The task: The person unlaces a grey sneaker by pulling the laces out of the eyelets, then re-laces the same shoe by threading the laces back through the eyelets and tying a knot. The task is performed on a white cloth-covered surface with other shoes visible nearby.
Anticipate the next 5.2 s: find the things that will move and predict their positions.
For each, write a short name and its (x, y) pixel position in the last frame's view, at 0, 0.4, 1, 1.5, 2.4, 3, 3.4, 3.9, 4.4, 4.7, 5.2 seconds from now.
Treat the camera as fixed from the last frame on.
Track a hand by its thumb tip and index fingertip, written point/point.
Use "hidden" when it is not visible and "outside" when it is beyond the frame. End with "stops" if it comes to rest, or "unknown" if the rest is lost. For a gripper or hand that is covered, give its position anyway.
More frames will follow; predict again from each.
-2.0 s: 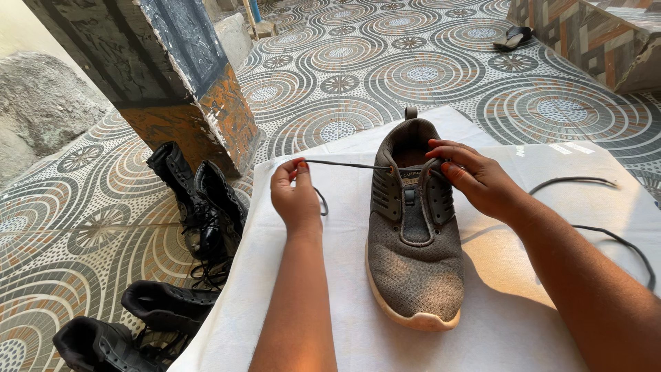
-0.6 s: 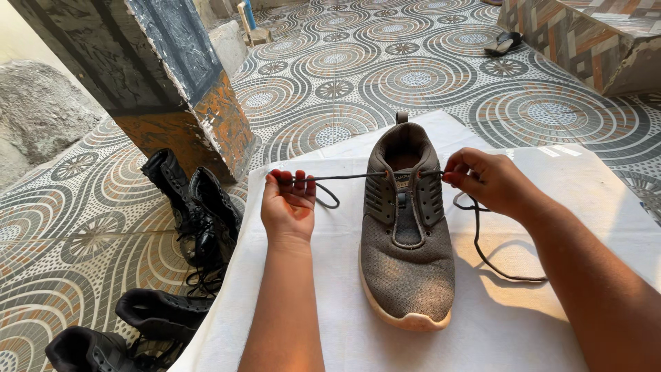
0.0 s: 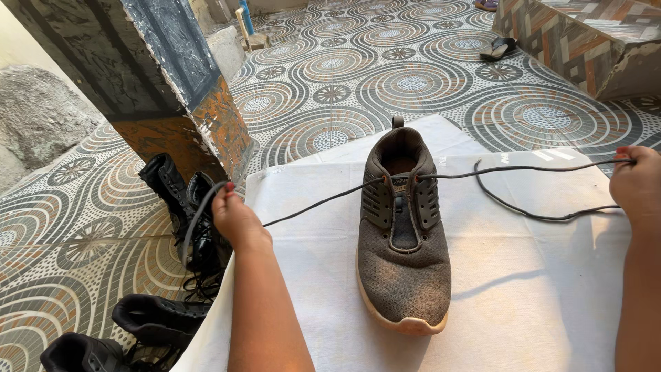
dark grey shoelace: (401, 178) (422, 178) (408, 177) (427, 179) (413, 187) (418, 191) (420, 192) (438, 212) (439, 205) (436, 200) (376, 190)
left hand: (232, 191)/(235, 180) (319, 172)/(310, 151) (407, 203)/(396, 176) (379, 185)/(375, 179) (274, 238)/(280, 249) (73, 263)/(91, 282) (56, 293)/(66, 308) (112, 261)/(125, 246) (293, 253)/(293, 236) (355, 220)/(352, 200) (365, 197)/(363, 192)
right hand: (603, 153)/(605, 152) (519, 152)/(527, 141) (419, 193)/(423, 165) (457, 204)/(450, 156) (459, 204)/(455, 190) (472, 207)/(467, 206) outside outside (516, 225)/(503, 210) (458, 213)/(454, 187) (382, 212)/(376, 172)

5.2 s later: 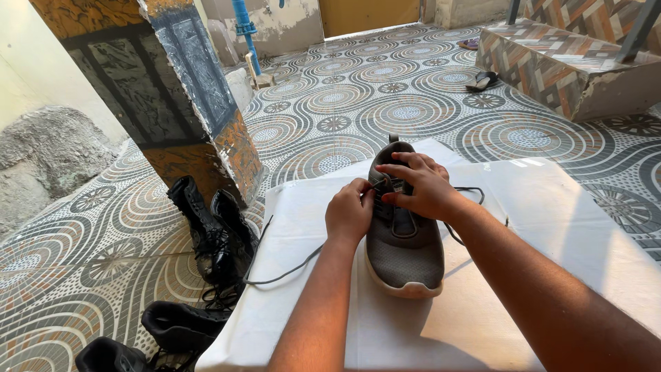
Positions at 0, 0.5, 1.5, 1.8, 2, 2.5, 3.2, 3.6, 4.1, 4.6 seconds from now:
dark grey shoelace: (380, 184) (372, 185) (416, 179) (420, 181) (429, 191) (471, 226) (438, 209) (439, 204) (401, 170) (418, 183)
left hand: (371, 190)/(369, 188) (360, 189)/(358, 189) (403, 223)/(392, 188) (444, 228)/(449, 188) (469, 251)/(473, 206) (468, 258)/(461, 221) (486, 222)/(484, 229) (455, 203)/(446, 212) (394, 173)/(393, 178) (404, 210)/(398, 194)
right hand: (385, 203)/(379, 171) (379, 199)/(380, 175) (444, 210)/(444, 180) (457, 208)/(448, 189) (534, 209)/(520, 199) outside (505, 210)/(494, 195) (470, 220)/(466, 193) (413, 176)/(408, 169) (436, 175)/(429, 169)

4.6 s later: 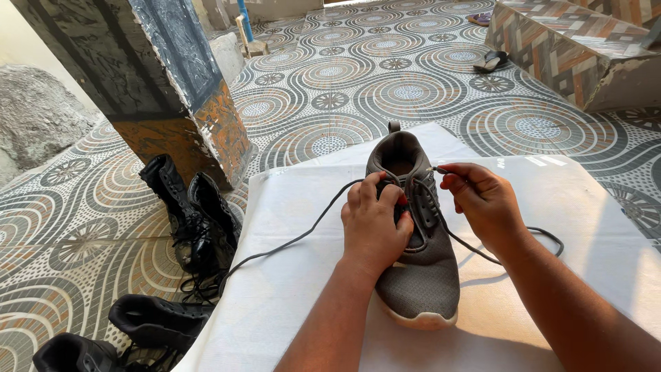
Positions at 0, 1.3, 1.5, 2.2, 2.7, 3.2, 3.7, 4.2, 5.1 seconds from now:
dark grey shoelace: (426, 188) (439, 191) (434, 185) (407, 183) (403, 179) (387, 179) (382, 185) (378, 182) (374, 177)
grey sneaker: (415, 232) (417, 234) (417, 234) (411, 236) (407, 234) (405, 230) (402, 232) stops
left hand: (407, 219)/(401, 200) (416, 208)/(413, 198) (409, 219)/(393, 178) (367, 196)/(358, 185) (402, 216)/(374, 188) (375, 195)/(373, 191) (374, 198)/(375, 192) (370, 192)/(373, 192) (369, 191)/(367, 185)
right hand: (448, 180)/(439, 171) (449, 187)/(445, 174) (442, 187)/(440, 177) (414, 188)/(410, 181) (408, 183)/(401, 179) (397, 187)/(396, 180) (383, 196)/(387, 186) (387, 193)/(385, 183) (384, 210)/(378, 186)

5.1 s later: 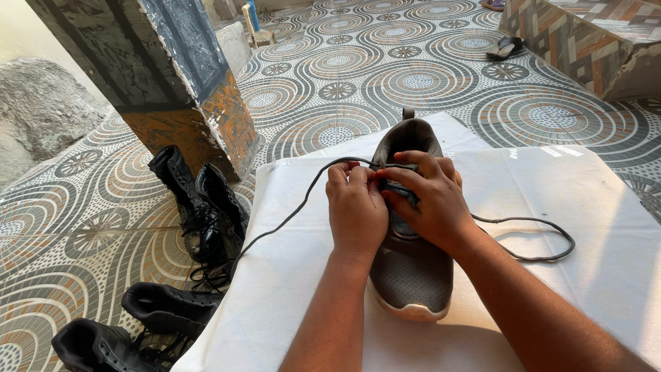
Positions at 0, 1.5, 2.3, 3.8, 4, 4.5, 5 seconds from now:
dark grey shoelace: (380, 167) (398, 177) (379, 174) (405, 180) stops
left hand: (375, 182)/(373, 176) (388, 194)/(381, 186) (293, 167)/(306, 167) (328, 166)/(330, 178) (351, 196)/(349, 188) (358, 193)/(356, 182) (370, 196)/(365, 183)
right hand: (390, 201)/(384, 176) (433, 188)/(414, 176) (413, 211)/(409, 177) (446, 190)/(448, 183) (445, 187)/(447, 180) stops

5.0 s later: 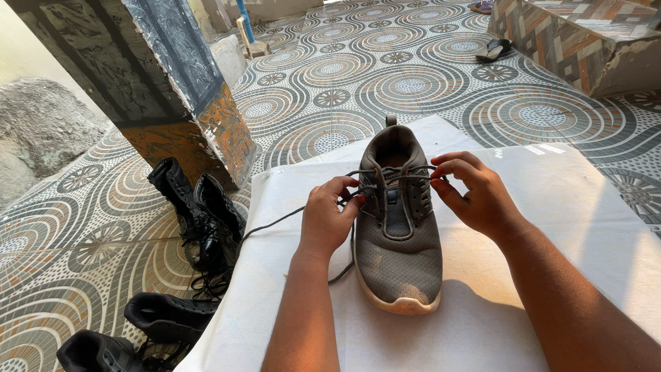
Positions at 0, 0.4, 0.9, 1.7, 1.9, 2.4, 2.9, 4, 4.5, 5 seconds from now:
left hand: (361, 198)/(356, 186) (350, 199)/(357, 184) (358, 195)/(358, 190) (357, 187)/(355, 183) (358, 189)/(358, 186) (284, 181)/(294, 179) (342, 193)/(342, 182) (342, 179)/(347, 188) (377, 202)/(372, 201) (404, 206)/(398, 199)
right hand: (432, 184)/(436, 178) (433, 184)/(435, 178) (432, 185)/(436, 178) (435, 184)/(426, 176) (447, 177)/(413, 168) (440, 183)/(410, 174) (435, 184)/(412, 174) (423, 181)/(422, 176) (503, 134)/(504, 131) (421, 201)/(415, 170)

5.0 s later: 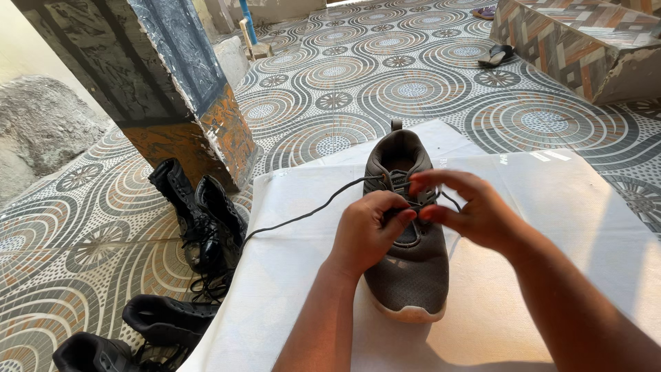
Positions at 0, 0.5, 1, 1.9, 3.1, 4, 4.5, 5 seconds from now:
dark grey shoelace: (403, 194) (402, 195) (401, 187) (402, 193) (374, 185) stops
left hand: (408, 214)/(402, 207) (392, 205)/(387, 200) (366, 196)/(371, 183) (396, 209)/(379, 184) (362, 196)/(370, 192) (362, 191)/(365, 191) (374, 199)/(374, 189) (312, 181)/(314, 179)
right hand: (425, 209)/(419, 178) (430, 201)/(424, 190) (447, 185)/(445, 177) (424, 196)/(419, 185) (378, 196)/(379, 188) (377, 210)/(381, 187) (384, 207)/(387, 190) (385, 208)/(400, 184)

